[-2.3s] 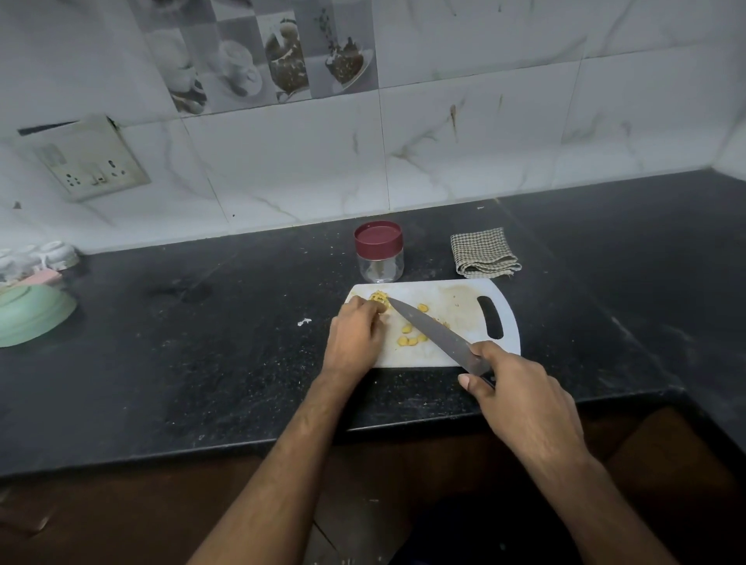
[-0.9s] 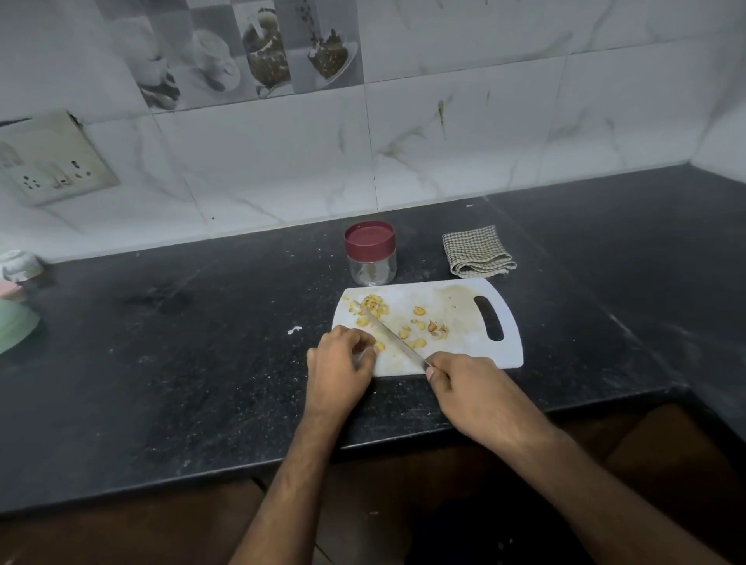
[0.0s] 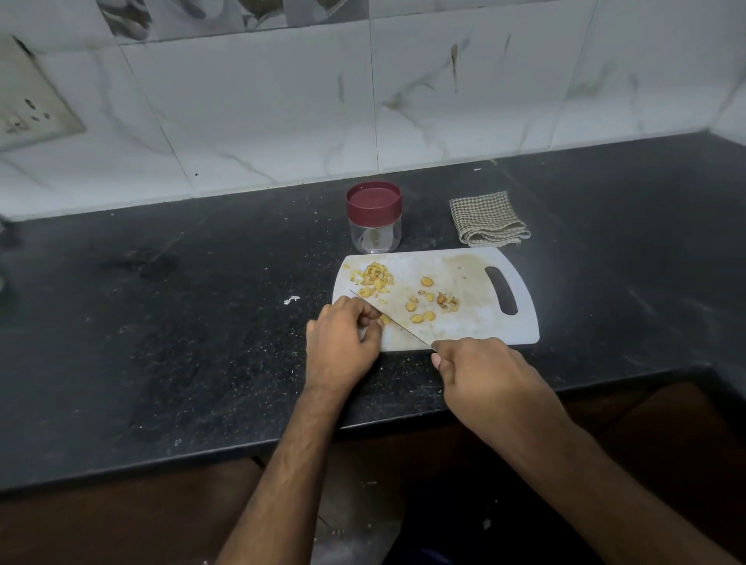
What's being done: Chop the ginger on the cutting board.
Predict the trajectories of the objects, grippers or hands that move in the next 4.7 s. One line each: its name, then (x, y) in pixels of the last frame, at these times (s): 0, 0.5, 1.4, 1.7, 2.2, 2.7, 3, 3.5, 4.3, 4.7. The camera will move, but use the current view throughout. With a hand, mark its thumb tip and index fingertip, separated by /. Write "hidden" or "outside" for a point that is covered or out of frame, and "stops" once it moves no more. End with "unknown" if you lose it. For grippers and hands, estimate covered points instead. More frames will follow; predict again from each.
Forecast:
kitchen knife: (410, 333) (403, 333) (405, 335) (399, 332) (395, 329) (400, 335) (401, 332) (395, 318) (435, 310) (458, 308)
ginger slice: (385, 319) (384, 321) (384, 320) (384, 319) (383, 320) (383, 321) (384, 321) (383, 319) (389, 312) (388, 275)
left hand: (378, 320)/(376, 321) (379, 320)/(374, 328) (378, 320)/(373, 331) (380, 320)/(375, 331) (380, 323)/(381, 327) (378, 322)/(375, 330) (378, 321)/(375, 328) (378, 321)/(377, 324) (392, 315)/(383, 312) (393, 264)/(384, 270)
right hand: (440, 353)/(438, 364) (428, 353)/(427, 359) (429, 355)/(436, 380) (424, 350)/(422, 367) (422, 348)/(420, 368) (425, 356)/(428, 380) (427, 352)/(427, 374) (423, 337)/(417, 349) (456, 341)/(462, 329) (474, 334)/(479, 313)

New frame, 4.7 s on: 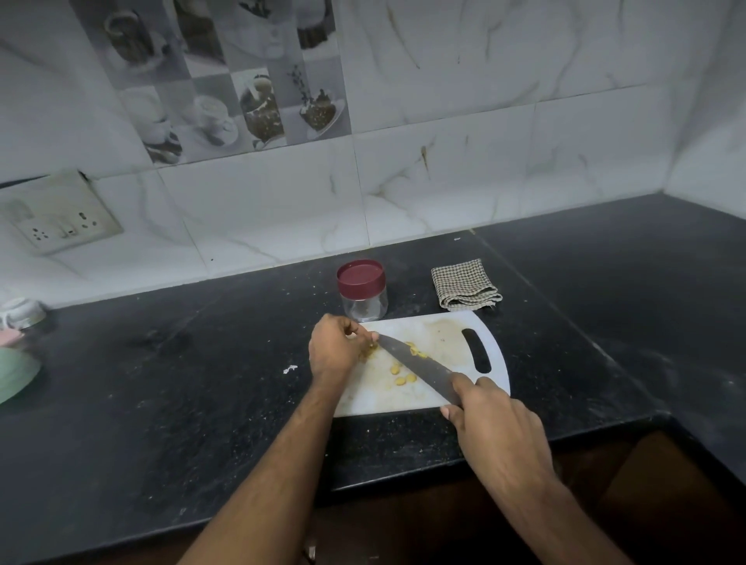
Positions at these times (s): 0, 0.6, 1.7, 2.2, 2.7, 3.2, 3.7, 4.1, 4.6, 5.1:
kitchen knife: (428, 370) (429, 381) (436, 372) (412, 388) (397, 390) (393, 399) stops
ginger slice: hidden hidden (395, 368) (373, 384) stops
left hand: (378, 331)/(370, 338) (410, 351)/(406, 346) (397, 364)/(394, 361) (374, 378)/(372, 375) (372, 379)/(369, 380) (373, 382)/(369, 383) (372, 385)/(366, 390) (373, 384)/(367, 382) stops
right hand: (442, 394)/(447, 374) (438, 403)/(440, 367) (456, 401)/(460, 395) (427, 406)/(428, 393) (420, 413)/(410, 398) (414, 416)/(412, 408) (419, 419)/(412, 408) (423, 418)/(413, 406) (414, 413)/(406, 403) (419, 411)/(412, 404)

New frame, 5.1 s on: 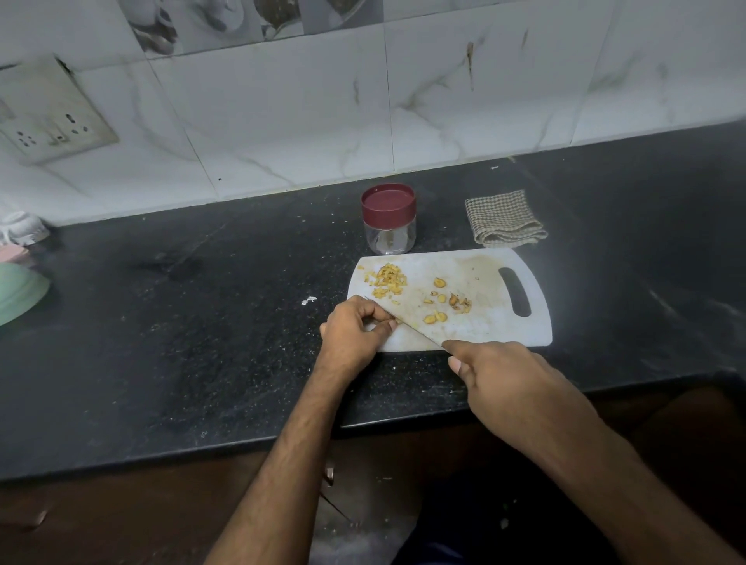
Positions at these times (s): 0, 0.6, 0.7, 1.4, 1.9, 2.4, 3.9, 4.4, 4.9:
kitchen knife: (424, 335) (421, 335) (418, 334) (413, 330) (416, 335) (415, 334) (430, 307) (431, 299) (439, 298)
ginger slice: (396, 323) (396, 322) (395, 321) (394, 322) (396, 322) (397, 322) (401, 320) (387, 279) hidden
left hand: (398, 321)/(393, 320) (398, 323)/(395, 318) (398, 324)/(396, 318) (396, 323)/(394, 329) (396, 322)/(393, 329) (394, 322)/(393, 328) (399, 313)/(400, 316) (380, 279)/(386, 278) (437, 313)/(426, 313)
right hand: (457, 353)/(447, 345) (453, 354)/(442, 346) (453, 356)/(441, 348) (445, 352)/(433, 342) (447, 358)/(435, 352) (447, 356)/(436, 362) (464, 334)/(453, 313) (463, 327)/(456, 310) (468, 325)/(460, 308)

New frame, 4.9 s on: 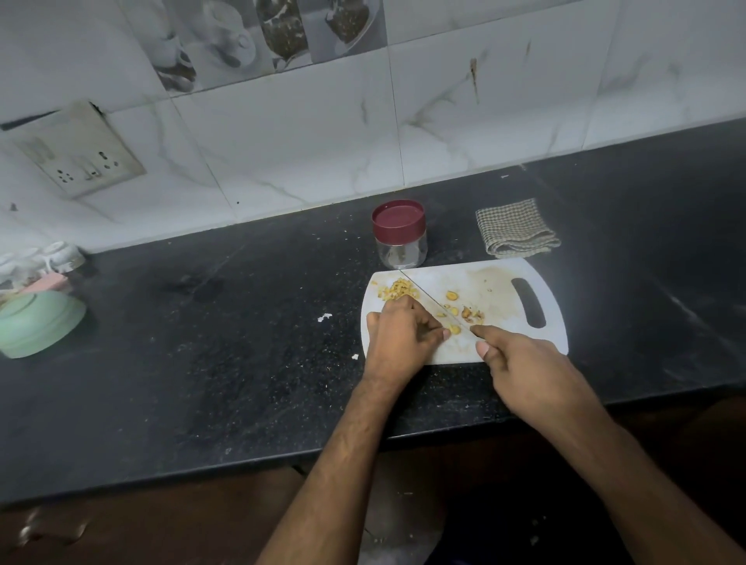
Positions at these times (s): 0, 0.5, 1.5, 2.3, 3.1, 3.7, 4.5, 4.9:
kitchen knife: (450, 312) (448, 314) (440, 330) (432, 351) stops
ginger slice: (445, 332) (433, 327) (408, 333) (413, 339) stops
left hand: (450, 327)/(439, 327) (427, 315)/(426, 319) (402, 326)/(406, 328) (410, 335)/(406, 337) (412, 334)/(408, 334) (412, 335)/(405, 343) stops
right hand: (480, 339)/(472, 322) (481, 342)/(471, 324) (469, 356)/(460, 346) (465, 372)/(453, 360) (469, 366)/(457, 355) (475, 371)/(459, 362) (470, 377)/(454, 366) (468, 377)/(454, 370)

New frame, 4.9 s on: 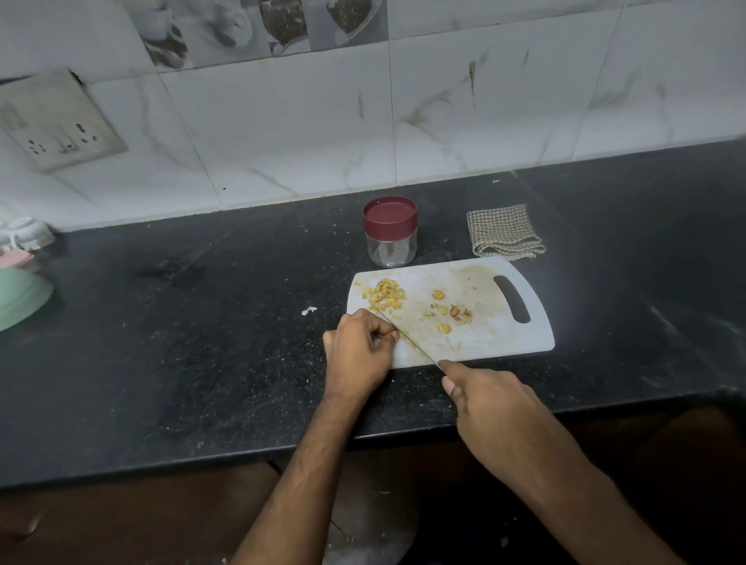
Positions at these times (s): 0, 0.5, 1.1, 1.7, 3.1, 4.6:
kitchen knife: (420, 348) (414, 345) (414, 345) (410, 341) (463, 350) (467, 334)
ginger slice: (400, 335) (399, 336) (397, 337) (400, 336) (396, 310) hidden
left hand: (394, 331)/(392, 341) (394, 331)/(389, 342) (392, 331)/(390, 340) (393, 332)/(389, 340) (391, 316)/(402, 302) (385, 310)/(393, 316)
right hand: (453, 377)/(439, 369) (446, 371)/(434, 364) (444, 370)/(434, 371) (440, 365)/(430, 372) (490, 381)/(484, 353) (503, 364)/(494, 350)

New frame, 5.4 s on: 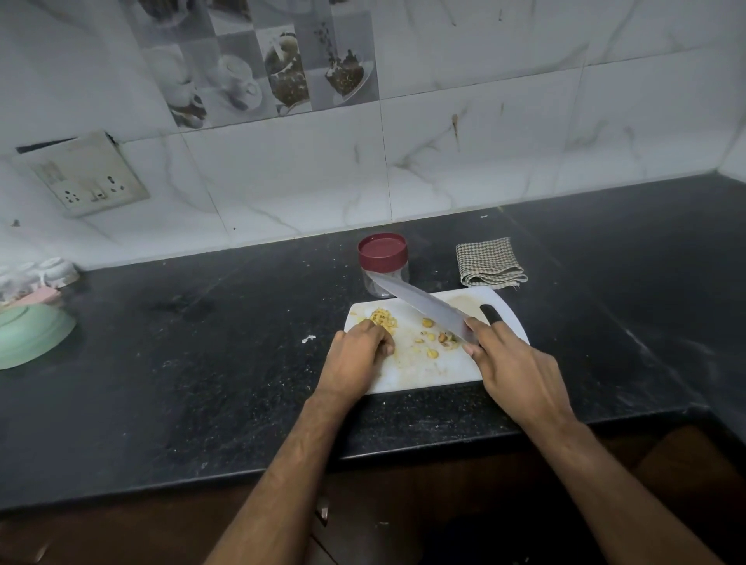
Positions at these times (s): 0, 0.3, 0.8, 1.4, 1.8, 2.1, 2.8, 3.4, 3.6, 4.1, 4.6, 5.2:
kitchen knife: (436, 310) (436, 305) (435, 309) (438, 313) (436, 312) (436, 314) (438, 310) (439, 311) (439, 313) (447, 336) (431, 375) (434, 379)
left hand: (386, 342)/(390, 350) (373, 332)/(383, 327) (410, 355)/(401, 348) (386, 332)/(390, 333) (419, 351)/(418, 338) (420, 345)/(416, 343) (410, 334)/(413, 326) (412, 339)/(407, 339) (408, 348)/(405, 347) (410, 352)/(413, 351) (408, 353)/(406, 360) (407, 352)/(402, 359)
right hand: (469, 345)/(471, 323) (471, 343)/(472, 316) (471, 344)/(471, 321) (471, 345)/(471, 322) (472, 343)/(470, 321) (470, 343)/(470, 321) (472, 343)/(471, 322) (471, 342)/(470, 322) (470, 343)/(469, 323) (474, 363)/(467, 350) (456, 399)/(451, 404) (455, 403)/(450, 401)

